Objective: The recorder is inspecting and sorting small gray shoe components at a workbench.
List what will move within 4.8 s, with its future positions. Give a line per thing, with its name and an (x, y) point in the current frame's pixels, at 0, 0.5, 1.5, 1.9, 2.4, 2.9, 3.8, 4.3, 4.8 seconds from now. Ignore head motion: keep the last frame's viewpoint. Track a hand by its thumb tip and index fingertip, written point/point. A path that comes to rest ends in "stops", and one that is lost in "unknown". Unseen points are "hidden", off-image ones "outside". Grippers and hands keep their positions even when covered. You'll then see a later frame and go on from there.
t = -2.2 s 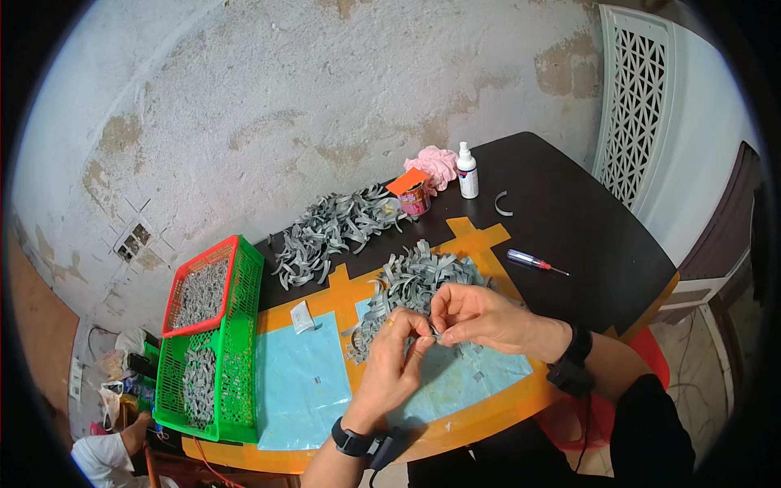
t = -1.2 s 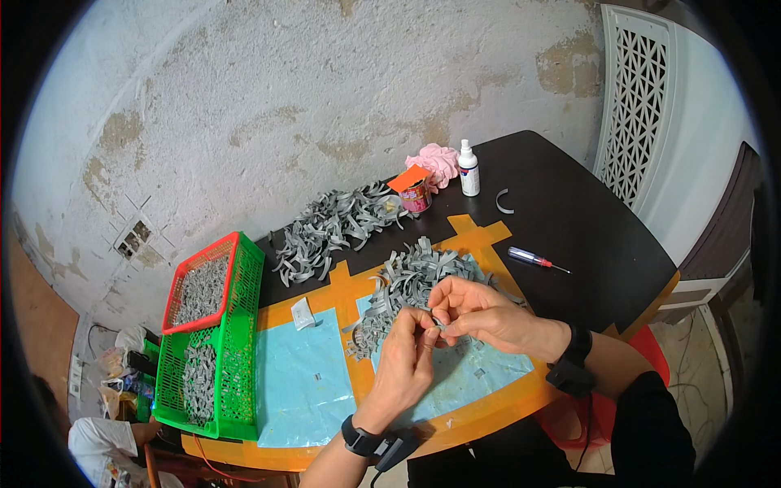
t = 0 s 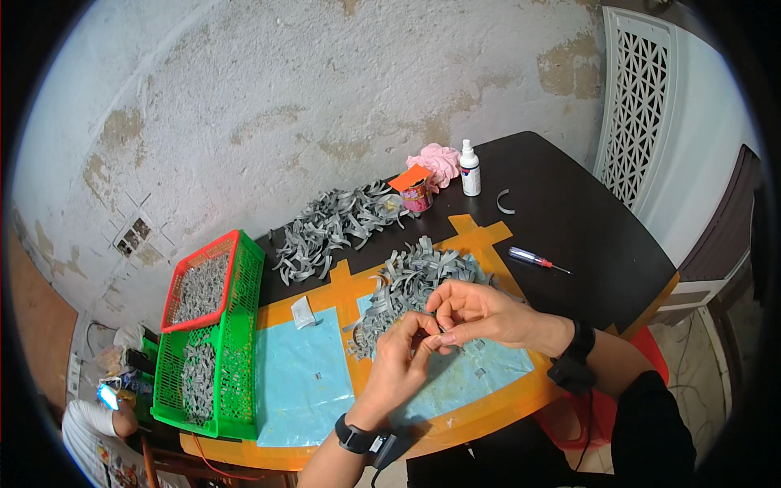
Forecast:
left hand: (442, 335)/(437, 336) (435, 328)/(430, 324) (436, 326)/(434, 324) (200, 307)/(201, 300) (388, 337)/(385, 322) (429, 326)/(424, 320) (426, 319)/(421, 317) (428, 323)/(418, 322) (429, 326)/(417, 313)
right hand: (449, 338)/(433, 313) (448, 334)/(439, 306) (451, 317)/(441, 297) (461, 297)/(456, 293) (451, 302)/(449, 302) (445, 319)/(442, 314) (450, 312)/(442, 306) stops

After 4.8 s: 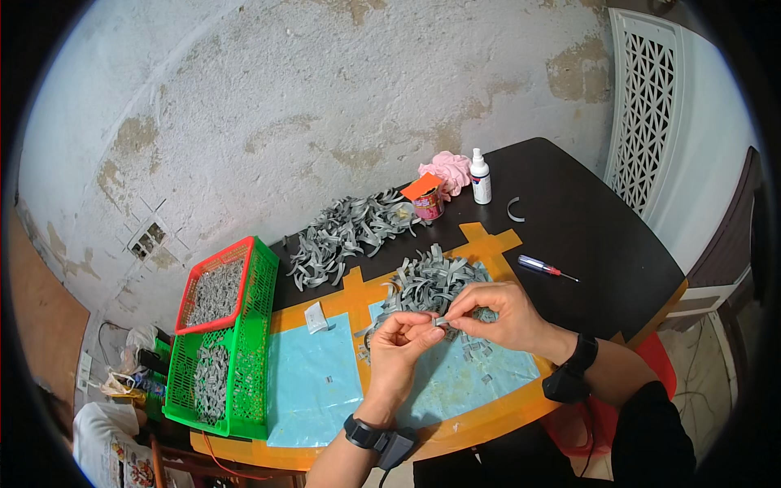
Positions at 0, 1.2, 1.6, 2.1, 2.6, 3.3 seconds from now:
small curved gray shoe component: (439, 322) (444, 329) (443, 323) (448, 328) (446, 333) (452, 339)
left hand: (439, 333)/(428, 320) (448, 336)/(438, 321) (440, 330)/(438, 317) (439, 331)/(439, 321) (435, 333)/(438, 321) (448, 340)/(449, 331)
right hand: (460, 324)/(454, 319) (461, 329)/(455, 324) (459, 327)/(453, 318) (459, 337)/(448, 319) (470, 340)/(464, 340) (463, 333)/(463, 330)

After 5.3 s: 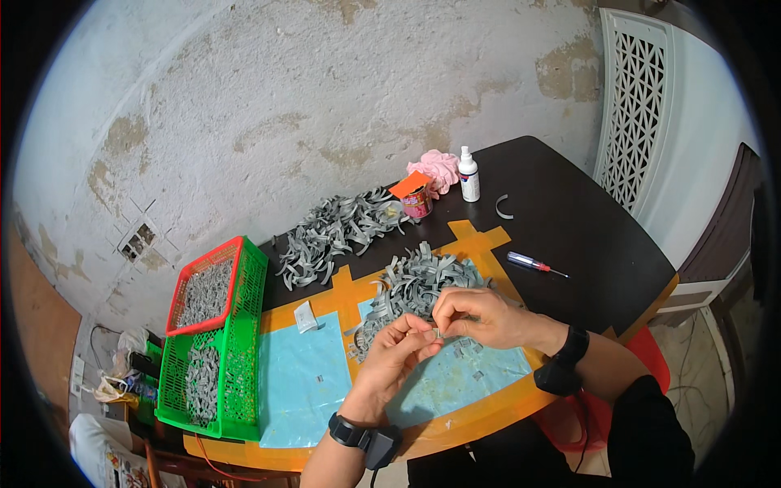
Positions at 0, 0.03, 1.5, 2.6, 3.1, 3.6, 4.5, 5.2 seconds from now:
small curved gray shoe component: (437, 334) (437, 334) (429, 322) (443, 305) (442, 306) (430, 324) (436, 329) (436, 330)
left hand: (431, 332)/(431, 330) (430, 332)/(431, 329) (427, 326)/(430, 317) (432, 333)/(434, 329) (419, 321)/(424, 311) (412, 322)/(410, 315) (429, 332)/(423, 323) (428, 333)/(425, 325)
right hand: (450, 332)/(451, 329) (450, 332)/(451, 329) (446, 334)/(446, 329) (454, 294)/(451, 294) (456, 294)/(454, 291) (450, 324)/(441, 322) (450, 333)/(445, 330) (447, 334)/(439, 331)

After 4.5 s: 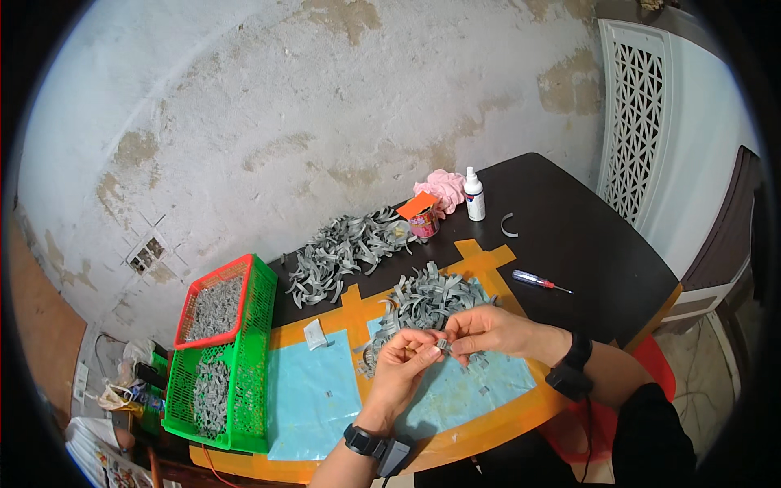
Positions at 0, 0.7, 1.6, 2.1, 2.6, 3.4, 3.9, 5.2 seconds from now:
left hand: (436, 349)/(430, 340) (435, 350)/(433, 342) (436, 348)/(433, 340) (439, 348)/(434, 338) (437, 347)/(430, 333) (441, 349)/(423, 317) (436, 344)/(433, 332) (437, 347)/(434, 338)

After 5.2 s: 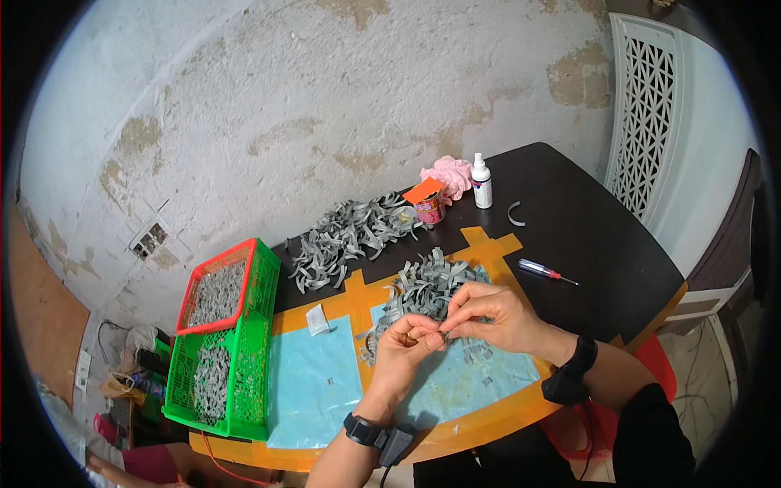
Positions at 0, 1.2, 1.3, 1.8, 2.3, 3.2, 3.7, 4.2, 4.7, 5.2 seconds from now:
right hand: (459, 332)/(449, 327) (456, 333)/(448, 323) (456, 330)/(452, 322) (457, 334)/(448, 322) (447, 347)/(437, 323) (451, 336)/(450, 321) (455, 328)/(455, 311) (457, 328)/(454, 322) stops

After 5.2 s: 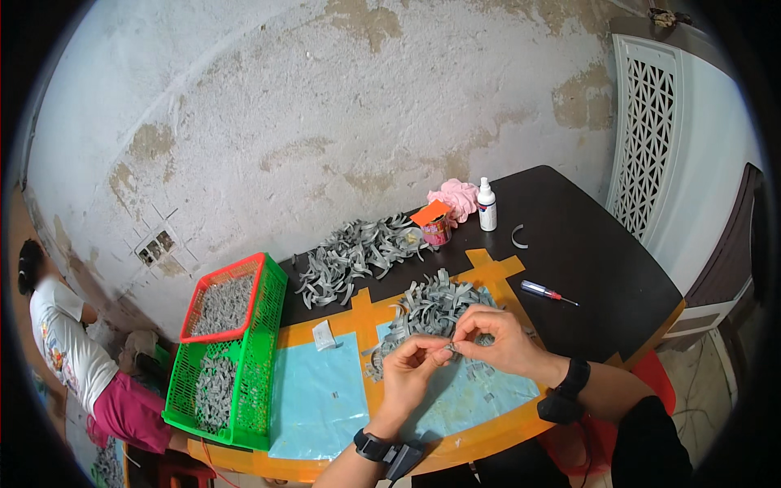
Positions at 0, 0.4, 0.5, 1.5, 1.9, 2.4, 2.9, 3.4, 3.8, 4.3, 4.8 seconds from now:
right hand: (462, 346)/(461, 341) (462, 356)/(460, 350) (462, 361)/(462, 356) (467, 357)/(472, 353) (467, 346)/(472, 339) (461, 351)/(463, 341) (464, 349)/(468, 345) (466, 347)/(467, 342) (465, 347)/(465, 342) (464, 354)/(467, 352) (465, 350)/(468, 346)

